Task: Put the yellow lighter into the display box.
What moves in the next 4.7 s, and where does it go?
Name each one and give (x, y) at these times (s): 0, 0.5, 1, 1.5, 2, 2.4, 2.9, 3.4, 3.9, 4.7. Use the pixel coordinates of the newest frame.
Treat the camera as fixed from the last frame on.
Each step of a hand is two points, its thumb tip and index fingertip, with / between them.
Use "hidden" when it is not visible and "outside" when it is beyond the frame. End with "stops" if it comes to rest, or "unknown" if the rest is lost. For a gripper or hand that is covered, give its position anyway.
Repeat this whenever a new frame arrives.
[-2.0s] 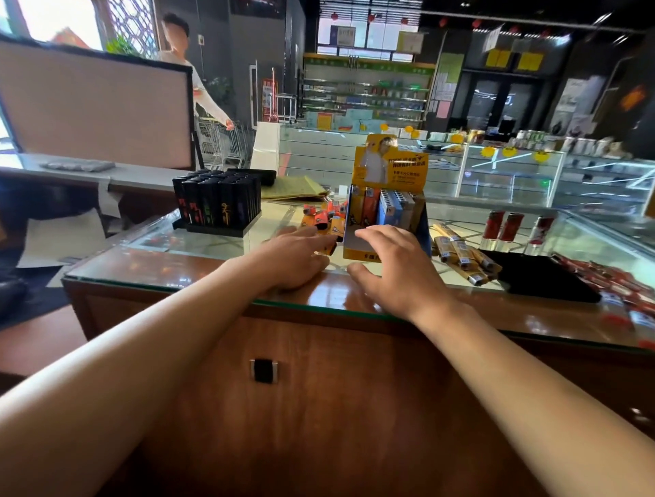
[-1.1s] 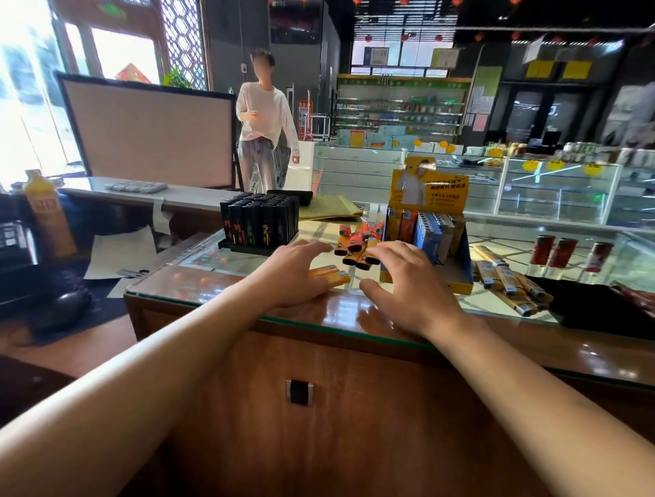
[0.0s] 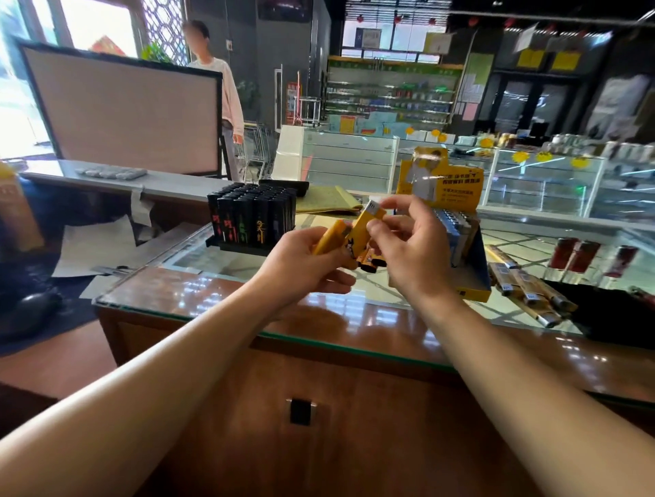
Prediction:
yellow lighter: (361, 230) (426, 198) (408, 214) (402, 216) (400, 217) (399, 217) hidden hidden hidden hidden
yellow lighter: (330, 239) (351, 211) (365, 208) (364, 206) (362, 211) (364, 215) (365, 215) (375, 210) (378, 211) (394, 210)
left hand: (349, 253)/(351, 250) (365, 217)/(360, 236) (361, 219)/(368, 215) (360, 219)/(365, 211) (359, 223)/(365, 215) (360, 225)/(366, 217) (362, 225)/(366, 216) (374, 232)/(379, 218) (376, 231)/(378, 219) (377, 230)/(375, 201)
right hand: (370, 219)/(380, 202) (443, 185)/(450, 163) (415, 209)/(415, 198) (424, 206)/(416, 204) (410, 222)/(408, 205) (405, 207)/(409, 199) (405, 217)/(406, 206) (380, 206)/(382, 187) (388, 207)/(384, 184) (404, 200)/(405, 184)

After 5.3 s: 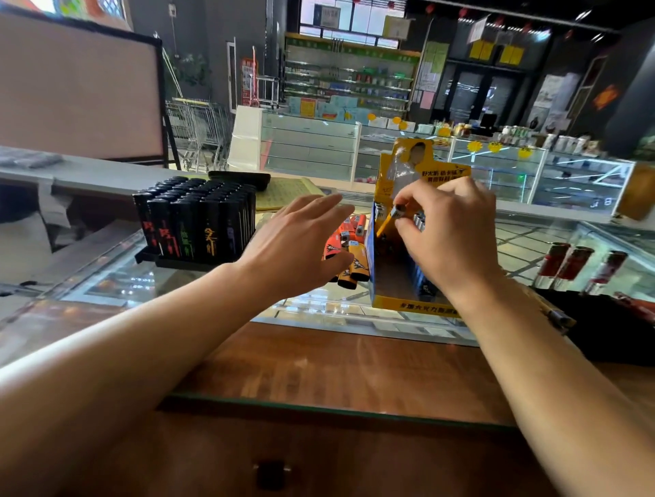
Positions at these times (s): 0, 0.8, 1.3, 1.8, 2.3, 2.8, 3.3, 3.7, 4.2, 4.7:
yellow lighter: hidden hidden hidden hidden hidden (330, 260) (319, 258) (318, 262) (339, 242) (346, 252)
left hand: (353, 252)/(352, 199) (355, 257)/(354, 207) (357, 260)/(356, 209) (359, 274)/(370, 236) (337, 270)/(339, 262) (325, 263)/(337, 243) (326, 266)/(312, 231) (315, 269)/(314, 246) (336, 250)/(344, 222) (347, 244)/(366, 229)
right hand: (398, 215)/(401, 195) (396, 224)/(401, 212) (400, 232)/(392, 212) (374, 246)/(378, 207) (367, 265)/(365, 225) (359, 267)/(368, 230) (358, 269)/(364, 232) (358, 266)/(364, 235) (365, 252)/(371, 225) (359, 239)/(368, 217)

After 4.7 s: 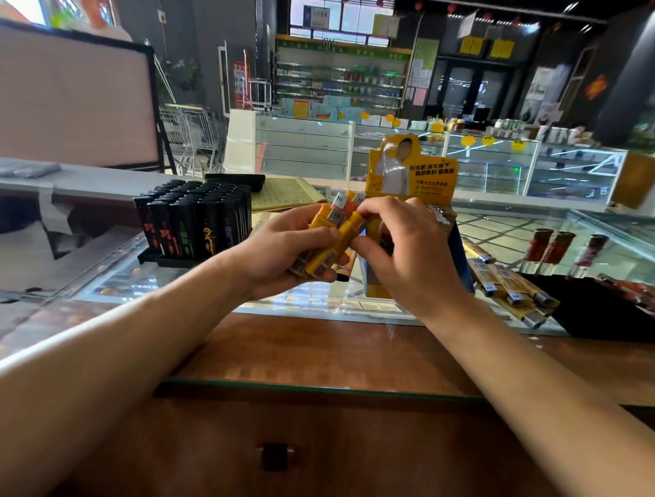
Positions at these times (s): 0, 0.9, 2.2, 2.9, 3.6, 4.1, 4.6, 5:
yellow lighter: (338, 244) (386, 230) (375, 230) hidden hidden hidden hidden hidden
yellow lighter: (319, 234) (328, 215) (339, 219) (349, 227) (346, 238) (380, 219) (382, 228) (374, 234)
orange lighter: (348, 205) hidden hidden (341, 222) (348, 216) (341, 216) stops
yellow lighter: hidden (322, 207) (333, 206) (340, 213) (334, 209) (324, 206) (326, 206) (331, 207)
left hand: (338, 236)/(356, 221) (340, 222)/(345, 208) (357, 230)/(348, 209) (365, 241)/(358, 222) (348, 208)/(352, 222) (342, 209)/(340, 215) (338, 222)/(341, 218) (340, 235)/(343, 218)
right hand: (349, 231)/(357, 210) (397, 218)/(398, 215) (381, 226)/(383, 206) (368, 229)/(355, 201) (366, 238)/(358, 210) (400, 206)/(394, 184) (392, 215)/(388, 199) (382, 217)/(381, 198)

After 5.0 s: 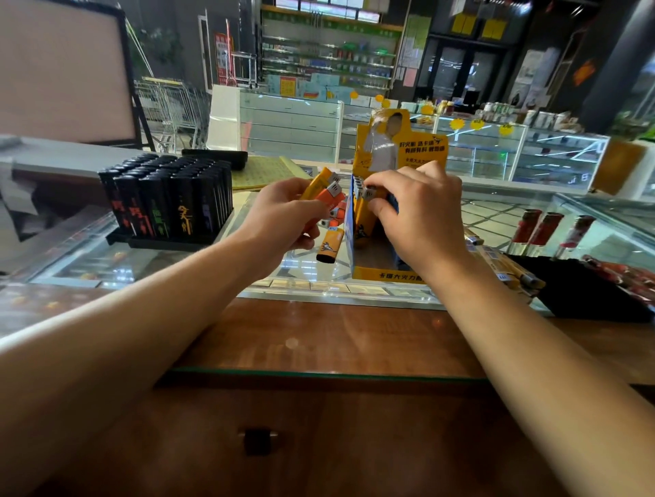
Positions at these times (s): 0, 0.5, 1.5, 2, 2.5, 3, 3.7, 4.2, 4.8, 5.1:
orange lighter: (325, 198) (327, 198) (354, 192) (390, 169) (396, 182) (382, 206) (381, 209) hidden hidden hidden
yellow lighter: (316, 184) (317, 186) (317, 185) (322, 192) (318, 186) (321, 187) (323, 189) (329, 192) (357, 192) (353, 196)
left hand: (326, 214)/(329, 196) (333, 214)/(329, 195) (327, 184)/(334, 190) (327, 189)/(334, 197) (323, 185)/(328, 191) (324, 191)/(329, 196) (324, 192)/(331, 198) (331, 216)/(339, 203) (344, 206)/(351, 208) (359, 219)/(353, 200)
right hand: (370, 196)/(370, 175) (375, 204)/(373, 186) (364, 187)/(370, 165) (416, 158)/(417, 135) (415, 173)/(409, 159) (400, 193)/(383, 189) (391, 206)/(396, 181) (382, 203)/(382, 169) (374, 188)/(370, 173) (372, 186)/(374, 161)

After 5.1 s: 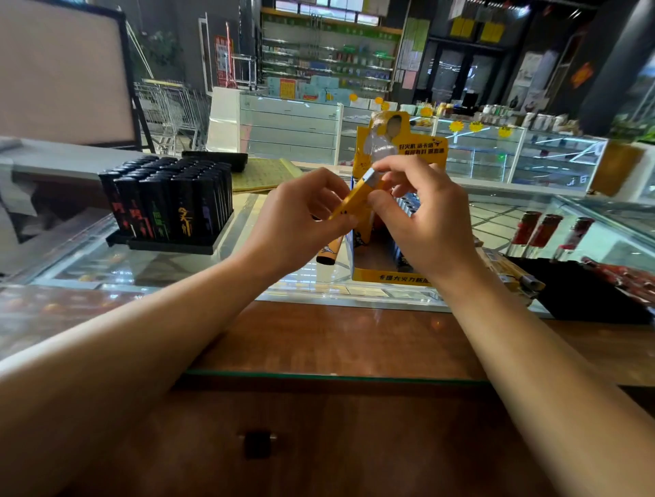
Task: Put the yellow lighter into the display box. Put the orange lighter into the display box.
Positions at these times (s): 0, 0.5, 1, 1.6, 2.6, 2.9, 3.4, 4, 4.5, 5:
yellow lighter: (353, 198) (396, 185) (368, 211) (367, 224) hidden hidden hidden hidden hidden hidden
yellow lighter: (330, 251) (330, 251) (330, 251) (330, 251) (330, 251) (333, 228) (294, 261) (291, 300) (268, 289) (249, 279)
yellow lighter: hidden hidden hidden hidden hidden hidden (292, 222) (290, 262) stops
orange lighter: hidden hidden hidden hidden hidden hidden (319, 228) (319, 267) stops
left hand: (359, 221)/(353, 202) (344, 210)/(342, 199) (351, 230)/(343, 181) (350, 237)/(343, 180) (333, 239)/(332, 200) (337, 237)/(337, 200) (298, 264)/(308, 233) (286, 281)/(291, 232) (293, 278)/(301, 245) (252, 277)/(247, 225)
right hand: (372, 187)/(374, 163) (419, 174)/(418, 152) (386, 198)/(385, 180) (375, 208)/(374, 190) (361, 207)/(363, 176) (357, 208)/(361, 174) (352, 214)/(354, 180) (336, 267)/(339, 226) (341, 268)/(341, 226) (336, 268)/(337, 226)

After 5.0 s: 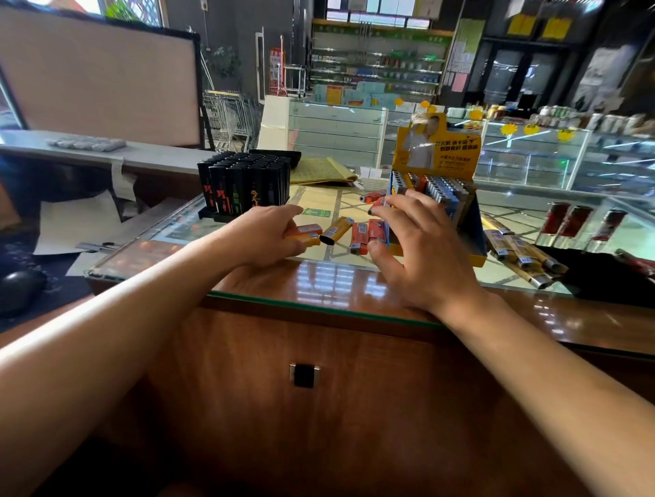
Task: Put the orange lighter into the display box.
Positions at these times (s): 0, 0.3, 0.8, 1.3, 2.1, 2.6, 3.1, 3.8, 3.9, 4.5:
yellow lighter: (307, 241) (305, 242) (298, 237) (358, 226) (421, 206) (406, 208) (401, 211) (400, 217) stops
orange lighter: (302, 231) (290, 231) (294, 229) (347, 213) (365, 217) (372, 195) (367, 198) (382, 195) (382, 189) (374, 197)
left hand: (306, 246)/(303, 207) (307, 247)/(289, 233) (295, 237)/(298, 226) (360, 228)/(363, 213) (371, 215)/(379, 209) (366, 212)/(378, 193) (363, 216)/(374, 194) (379, 205)/(374, 187) (375, 193)/(372, 181) (370, 190)/(391, 185)
right hand: (374, 237)/(377, 207) (372, 240)/(376, 211) (371, 241)/(373, 215) (378, 217)/(379, 188) (448, 191)/(450, 184) (416, 197)/(420, 183) (408, 201)/(408, 183) (402, 196)/(408, 191) (399, 196)/(407, 192) (407, 190)/(412, 169)

